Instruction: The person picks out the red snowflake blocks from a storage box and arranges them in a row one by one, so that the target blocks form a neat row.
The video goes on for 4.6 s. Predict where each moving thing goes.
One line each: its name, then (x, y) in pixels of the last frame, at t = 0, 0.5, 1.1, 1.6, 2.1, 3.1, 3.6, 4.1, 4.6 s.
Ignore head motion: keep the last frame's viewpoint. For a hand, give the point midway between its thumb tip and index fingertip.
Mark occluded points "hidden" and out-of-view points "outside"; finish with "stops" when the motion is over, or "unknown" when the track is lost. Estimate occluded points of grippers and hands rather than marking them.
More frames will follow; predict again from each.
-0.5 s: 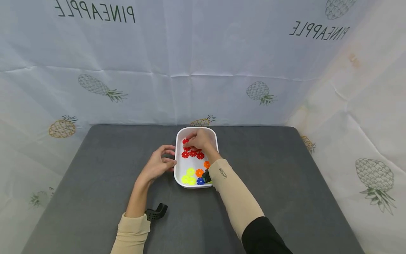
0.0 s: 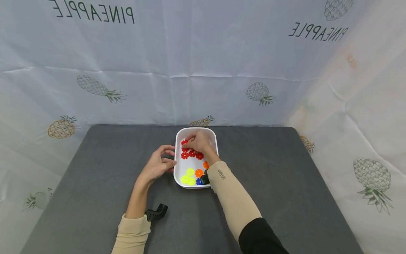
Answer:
red snowflake block: (184, 143) (183, 144) (184, 146) (183, 145) (183, 144) (224, 124) (235, 136) stops
right hand: (183, 145) (182, 146) (181, 148) (181, 148) (180, 147) (222, 126) (235, 137) (231, 130) (205, 124)

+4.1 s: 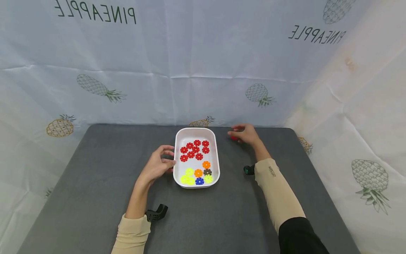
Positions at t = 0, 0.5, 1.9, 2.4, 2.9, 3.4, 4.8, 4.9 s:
red snowflake block: (184, 150) (184, 150) (180, 147) (179, 146) (178, 145) (179, 144) (238, 131) (241, 134)
right hand: (230, 131) (204, 124) (178, 150) (177, 149) (177, 148) (180, 145) (240, 130) (243, 133)

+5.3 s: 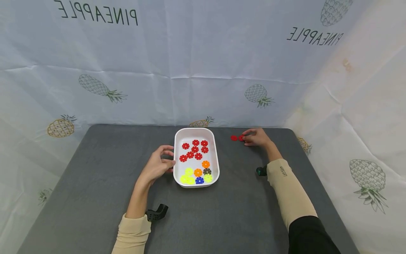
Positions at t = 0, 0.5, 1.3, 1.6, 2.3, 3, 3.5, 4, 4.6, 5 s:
red snowflake block: (186, 146) (186, 146) (186, 146) (186, 146) (183, 145) (181, 143) (181, 143) (181, 140) (203, 122) (235, 124)
right hand: (244, 137) (245, 137) (212, 124) (192, 131) (182, 145) (180, 146) (179, 146) (179, 143) (202, 123) (235, 126)

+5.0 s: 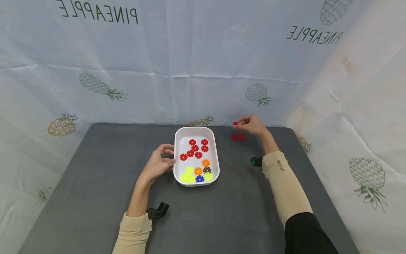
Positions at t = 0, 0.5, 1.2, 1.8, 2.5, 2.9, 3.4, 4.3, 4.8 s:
red snowflake block: (235, 123) (249, 136) stops
red snowflake block: (192, 143) (192, 143) (192, 143) (192, 143) (192, 143) (192, 143) (187, 143) (185, 143) (182, 144)
right hand: (235, 125) (249, 137) (247, 135) (222, 124) (192, 130) (186, 138) (187, 142) (184, 145) (181, 145)

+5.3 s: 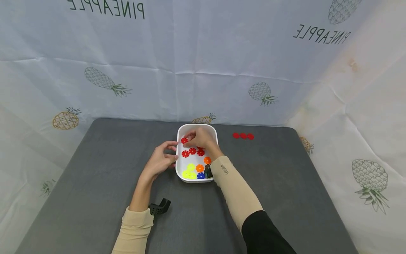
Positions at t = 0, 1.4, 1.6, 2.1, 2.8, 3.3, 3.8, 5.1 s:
red snowflake block: (184, 140) (220, 119) (235, 121) (255, 134) (259, 135) stops
right hand: (183, 143) (219, 121) (234, 123) (256, 136) (259, 136) (243, 124) (212, 122) (183, 151)

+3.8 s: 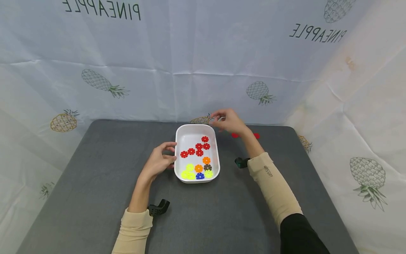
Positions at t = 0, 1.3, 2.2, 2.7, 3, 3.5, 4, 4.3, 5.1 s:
red snowflake block: (184, 155) (182, 150) (181, 142) (187, 132) (196, 124) (227, 120) (255, 128) (264, 134) (263, 136)
right hand: (210, 122) (181, 152) (179, 146) (185, 135) (194, 126) (226, 121) (255, 129) (264, 135) (264, 136)

